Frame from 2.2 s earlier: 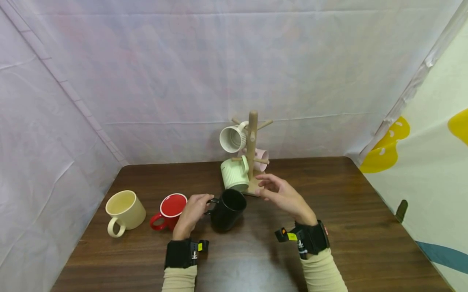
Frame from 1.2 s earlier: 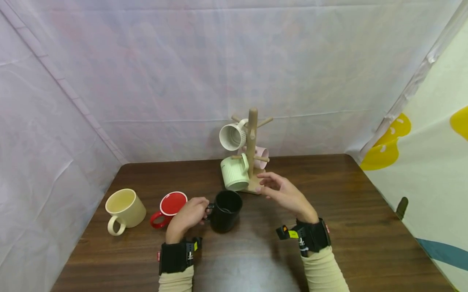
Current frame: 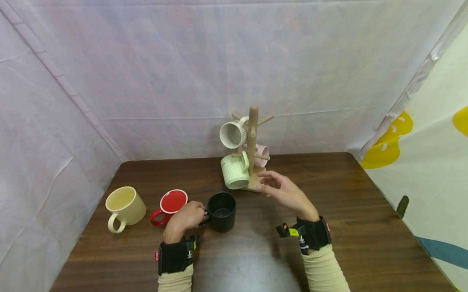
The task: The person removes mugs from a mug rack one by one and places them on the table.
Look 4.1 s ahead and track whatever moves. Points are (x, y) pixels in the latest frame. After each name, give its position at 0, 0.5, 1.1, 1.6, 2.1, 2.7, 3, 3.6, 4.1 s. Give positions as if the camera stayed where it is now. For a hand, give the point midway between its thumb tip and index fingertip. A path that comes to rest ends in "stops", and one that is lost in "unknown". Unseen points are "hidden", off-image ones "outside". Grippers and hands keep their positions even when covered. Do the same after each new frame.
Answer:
left hand: (201, 216) (202, 214) (203, 214) (204, 203) (207, 195) (208, 190) (210, 186) (221, 175) (224, 168)

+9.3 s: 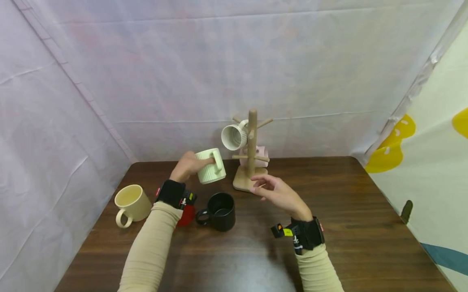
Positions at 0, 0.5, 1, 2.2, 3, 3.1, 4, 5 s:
light green ribbed mug: (211, 166) (213, 169) (217, 170) (236, 173) (246, 172) (247, 172) (252, 172) (256, 174)
left hand: (207, 164) (210, 167) (213, 166) (231, 166) (243, 164) (244, 164) (249, 165) (253, 167)
right hand: (250, 185) (249, 185) (249, 185) (250, 181) (257, 177) (258, 177) (257, 178) (260, 180)

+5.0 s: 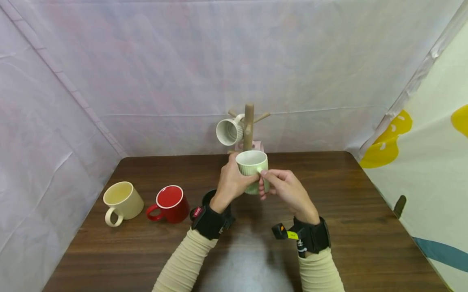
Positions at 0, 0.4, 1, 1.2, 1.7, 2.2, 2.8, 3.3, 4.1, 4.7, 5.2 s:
light green ribbed mug: (252, 171) (253, 170) (254, 172) (253, 172) (252, 173) (255, 174) (257, 175) (256, 179) (256, 181) (256, 182) (253, 184)
left hand: (249, 164) (250, 163) (251, 164) (249, 164) (245, 166) (237, 170) (230, 174) (225, 175) unknown
right hand: (257, 178) (260, 177) (261, 177) (262, 177) (263, 179) (265, 180) (266, 180) (266, 182) (265, 185) (265, 186) (263, 188)

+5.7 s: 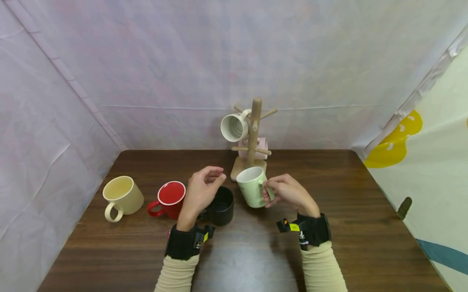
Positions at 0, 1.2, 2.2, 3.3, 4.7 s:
light green ribbed mug: (253, 187) (247, 189) (251, 192) (256, 195) (258, 198)
right hand: (262, 188) (256, 190) (263, 198) (270, 208) (271, 205)

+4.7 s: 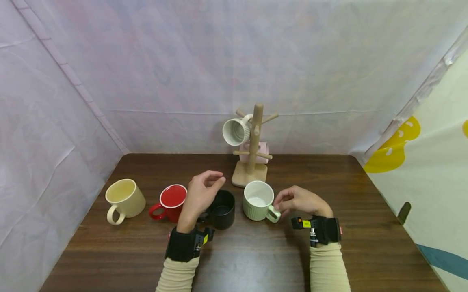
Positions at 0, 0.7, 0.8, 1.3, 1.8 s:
left hand: (223, 176) (223, 174) (222, 172) (225, 157) (231, 142)

